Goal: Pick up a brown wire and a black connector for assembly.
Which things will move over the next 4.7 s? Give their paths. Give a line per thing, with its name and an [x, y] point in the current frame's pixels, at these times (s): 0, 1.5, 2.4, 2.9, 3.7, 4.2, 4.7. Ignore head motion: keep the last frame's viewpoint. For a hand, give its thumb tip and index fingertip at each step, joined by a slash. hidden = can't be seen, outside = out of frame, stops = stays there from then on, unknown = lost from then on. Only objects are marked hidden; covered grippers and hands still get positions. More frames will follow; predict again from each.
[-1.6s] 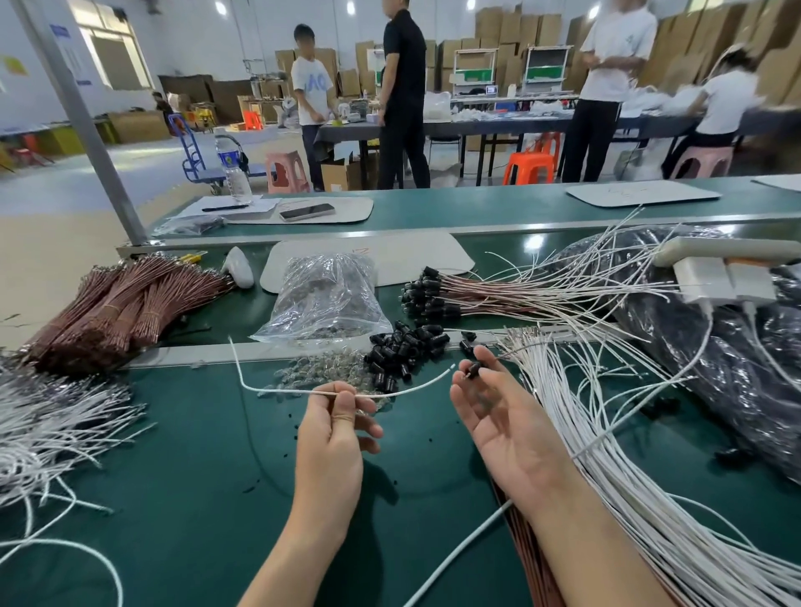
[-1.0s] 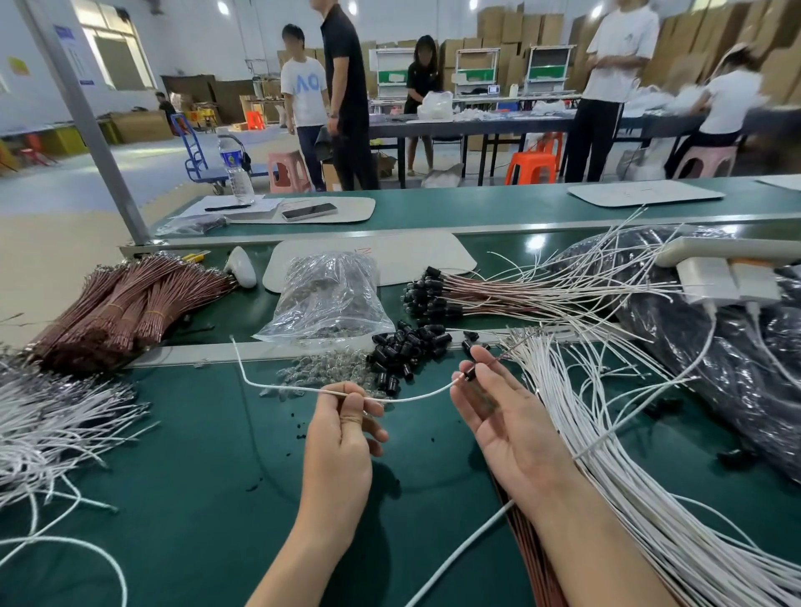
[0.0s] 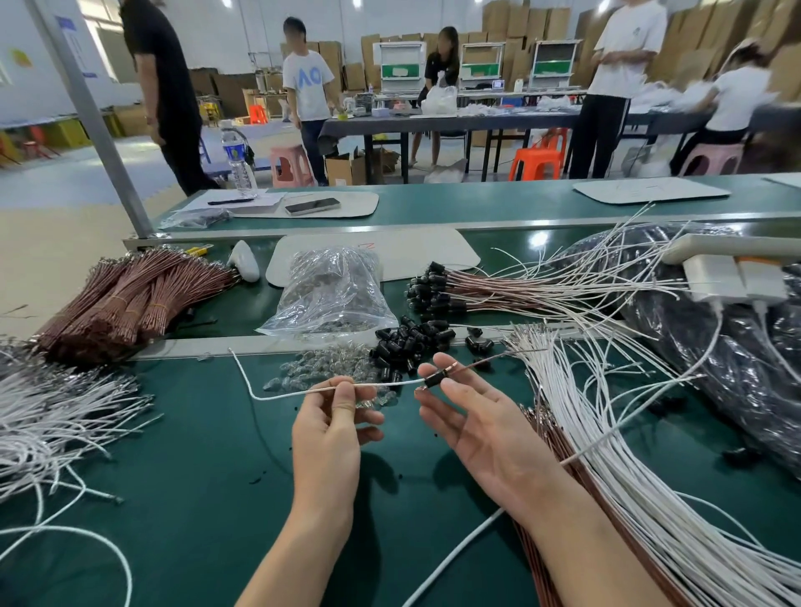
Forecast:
white wire: [340, 387] [359, 388] [384, 358] [423, 352] [424, 366] [431, 353] [496, 389]
black connector: [434, 378] [405, 388] [341, 369] [301, 370] [310, 380] [308, 377] [404, 393]
brown wire: [491, 358] [488, 385] [422, 367] [385, 368] [374, 387] [384, 362] [496, 393]
left hand: [343, 383]/[356, 384] [383, 383]/[397, 383] [320, 367]/[336, 369] [282, 368]/[293, 372] [294, 371]/[309, 380] [293, 370]/[307, 377] [391, 383]/[401, 394]
right hand: [442, 386]/[427, 359] [420, 383]/[407, 381] [527, 343]/[516, 341] [567, 337]/[563, 338] [459, 364]/[436, 347] [450, 376]/[434, 346] [417, 392]/[404, 377]

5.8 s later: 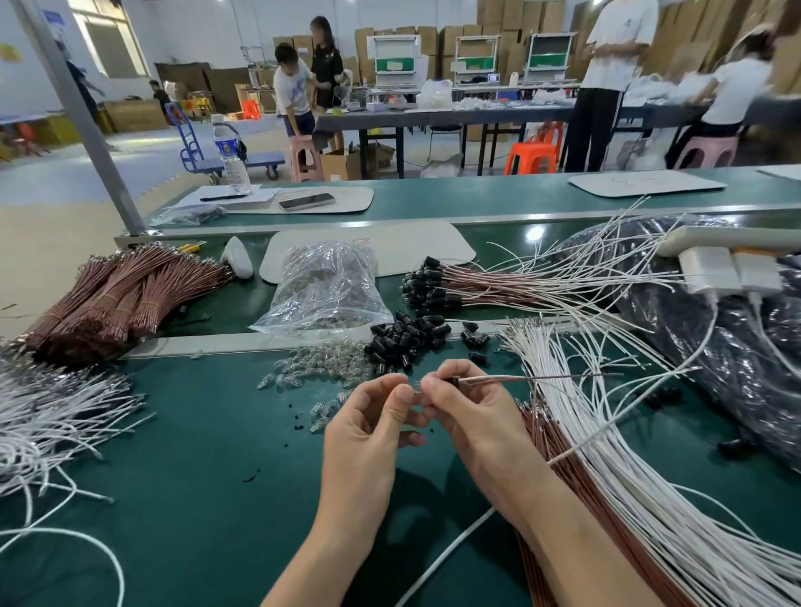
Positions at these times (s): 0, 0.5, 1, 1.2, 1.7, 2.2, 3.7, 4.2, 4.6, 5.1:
white wire: [516, 378] [516, 378] [514, 377] [514, 378] [508, 372] [508, 374] [500, 371] [502, 369] [519, 367] [518, 371]
brown wire: [513, 378] [511, 381] [509, 380] [509, 381] [501, 378] [499, 379] [491, 375] [500, 372] [513, 369] [512, 374]
small clear plastic insert: hidden hidden hidden hidden hidden hidden hidden [320, 426] [359, 410] [410, 388]
left hand: [407, 387]/[410, 381] [412, 394]/[422, 383] [415, 396]/[422, 393] [413, 395]/[422, 392] [402, 394]/[410, 403] [403, 396]/[411, 405] [403, 400]/[409, 408] [405, 393]/[414, 402] [325, 410]/[320, 399] [399, 388]/[413, 381]
right hand: [420, 383]/[435, 377] [424, 381]/[436, 376] [422, 380]/[429, 371] [419, 383]/[424, 367] [412, 393]/[416, 358] [409, 400]/[414, 356] [410, 396]/[414, 353] [419, 394]/[423, 352] [433, 388]/[436, 351] [433, 387]/[430, 352]

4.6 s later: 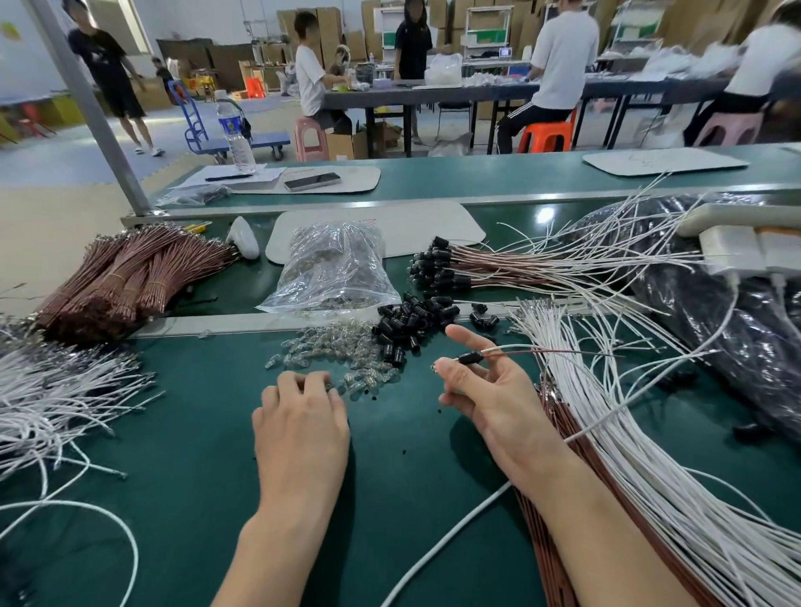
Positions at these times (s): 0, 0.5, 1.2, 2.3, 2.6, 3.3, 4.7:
white wire: [526, 348] [525, 352] [525, 353] [520, 356] [519, 358] stops
brown wire: [519, 350] [518, 356] [519, 355] [515, 357] [514, 360] [509, 363] [506, 363]
small clear plastic insert: [361, 390] [413, 369] [425, 372] [425, 377] stops
left hand: [329, 390]/[323, 379] [402, 369]/[417, 362] [419, 380]/[423, 366] [422, 389]/[427, 371] [421, 389]/[428, 371] [418, 392]/[424, 372] [421, 392]/[424, 378]
right hand: [437, 369]/[441, 331] [437, 367]/[434, 333] [436, 369]/[434, 335] [435, 375]/[437, 360] [435, 378]/[436, 364] [433, 379]/[433, 362] [432, 378]/[426, 363]

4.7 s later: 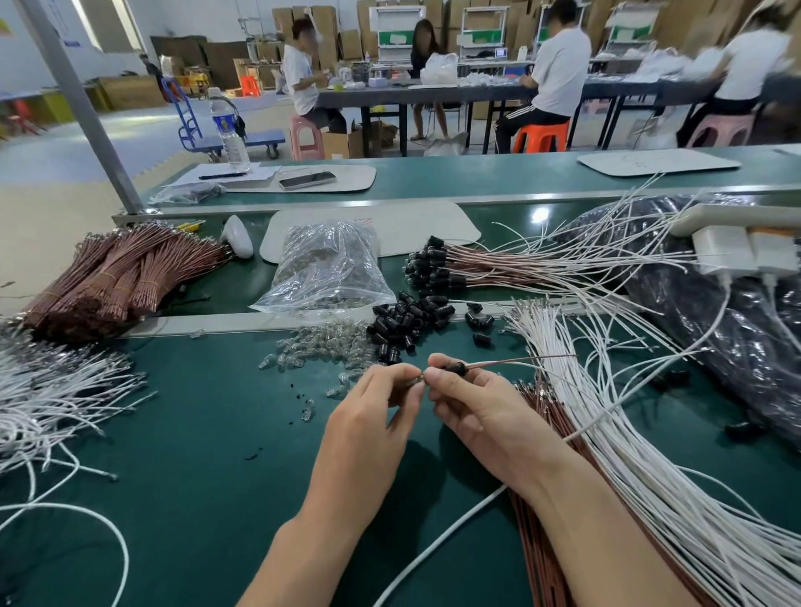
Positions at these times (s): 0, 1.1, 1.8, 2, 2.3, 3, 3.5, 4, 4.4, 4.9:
white wire: [516, 362] [515, 359] [510, 359] [511, 356] [515, 357] [514, 360] [507, 352] [500, 346] [494, 346] [501, 356]
black connector: [454, 369] [461, 367] [454, 367] [456, 367] [461, 367] [456, 367] [442, 361] [426, 368] [418, 375] [408, 366]
brown wire: [501, 362] [500, 359] [497, 359] [496, 359] [500, 358] [499, 360] [487, 352] [487, 352] [487, 356] [486, 359]
left hand: [416, 392]/[419, 377] [423, 389]/[419, 372] [418, 389]/[421, 377] [421, 390]/[422, 374] [419, 391]/[416, 379] [418, 391]/[420, 382] [411, 381]/[409, 378] [415, 381]/[419, 372] [412, 386]/[413, 372] [406, 371]/[404, 355]
right hand: [427, 378]/[421, 362] [429, 375]/[426, 359] [426, 374]/[423, 360] [427, 375]/[426, 360] [431, 374]/[432, 359] [428, 373]/[421, 358] [449, 349]/[434, 344] [437, 360]/[423, 344] [432, 363]/[418, 352] [435, 360]/[427, 351]

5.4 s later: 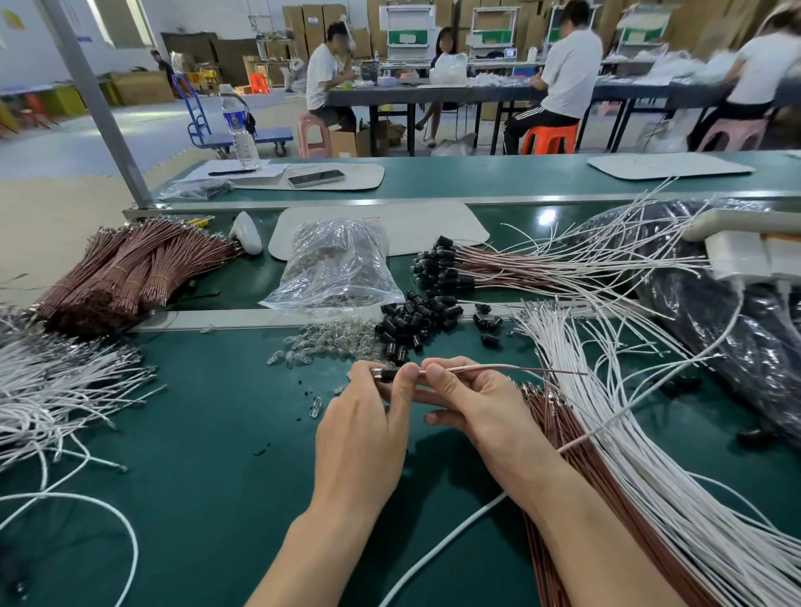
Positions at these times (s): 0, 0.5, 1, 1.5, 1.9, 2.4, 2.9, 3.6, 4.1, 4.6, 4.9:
white wire: [496, 365] [502, 366] [504, 365] [513, 367] [510, 374] [507, 376] [502, 377] [507, 376] [504, 376] [506, 378] [505, 383]
black connector: [388, 374] [387, 382] [386, 378] [403, 374] [384, 380] [382, 384] [377, 387] hidden hidden [378, 378] hidden
brown wire: [488, 368] [485, 368] [484, 366] [500, 371] [500, 378] [499, 378] [487, 380] [492, 381] [489, 380] [491, 383] [502, 383]
left hand: [409, 368]/[393, 386] [404, 370]/[393, 407] [403, 369]/[403, 398] [420, 372]/[421, 367] [397, 373]/[391, 405] [391, 371]/[385, 399] [392, 368]/[381, 414] [392, 375]/[377, 425] [391, 379]/[380, 423] [395, 365]/[392, 399] [407, 367]/[411, 372]
right hand: [427, 362]/[417, 363] [438, 361]/[421, 369] [435, 362]/[420, 372] [425, 365]/[408, 366] [414, 376]/[397, 372] [408, 383]/[395, 379] [407, 388]/[394, 383] [404, 390]/[391, 396] [403, 393]/[394, 403] [407, 383]/[392, 381] [421, 365]/[401, 374]

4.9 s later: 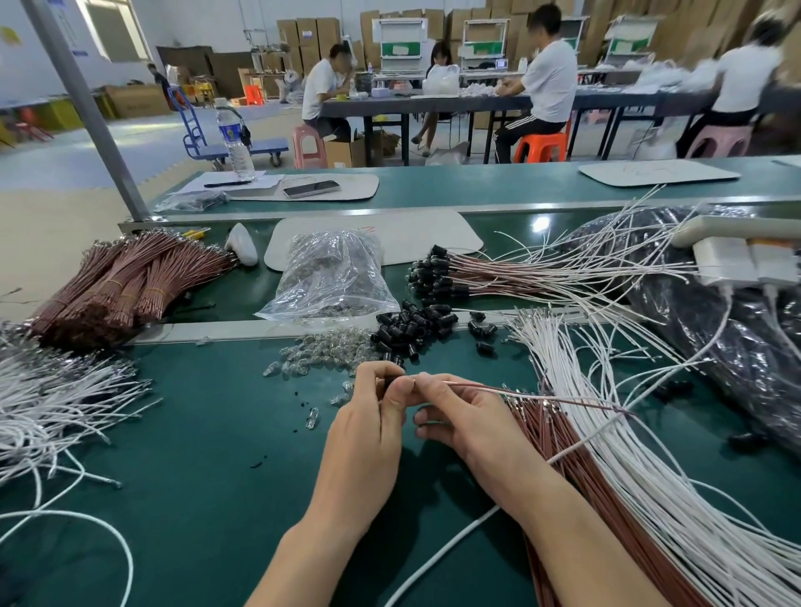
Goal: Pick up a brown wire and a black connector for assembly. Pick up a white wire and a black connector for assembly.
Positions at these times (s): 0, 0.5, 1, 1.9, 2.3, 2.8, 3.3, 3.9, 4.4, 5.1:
white wire: [501, 392] [508, 398] [416, 367] [513, 255] [542, 195] [546, 253] hidden hidden hidden hidden
black connector: hidden hidden hidden [388, 315] [423, 216] [442, 255] hidden hidden hidden hidden
brown wire: [498, 392] [505, 396] [390, 367] [460, 281] [473, 205] [499, 256] hidden hidden hidden hidden
black connector: hidden hidden hidden hidden hidden hidden hidden hidden [478, 331] [476, 348]
left hand: [404, 377]/[408, 382] [393, 380]/[397, 413] [288, 347]/[302, 363] [392, 314]/[395, 311] [439, 209]/[437, 209] [435, 238]/[433, 232] [473, 371]/[455, 379] [492, 408]/[482, 426] [333, 363]/[342, 353] [334, 371]/[341, 359]
right hand: [417, 375]/[398, 384] [407, 389]/[392, 398] [434, 374]/[420, 363] [624, 199]/[625, 176] [628, 186]/[624, 188] [562, 252]/[569, 234] [526, 298]/[523, 270] [506, 349]/[497, 317] [482, 343]/[485, 333] [481, 353]/[477, 338]

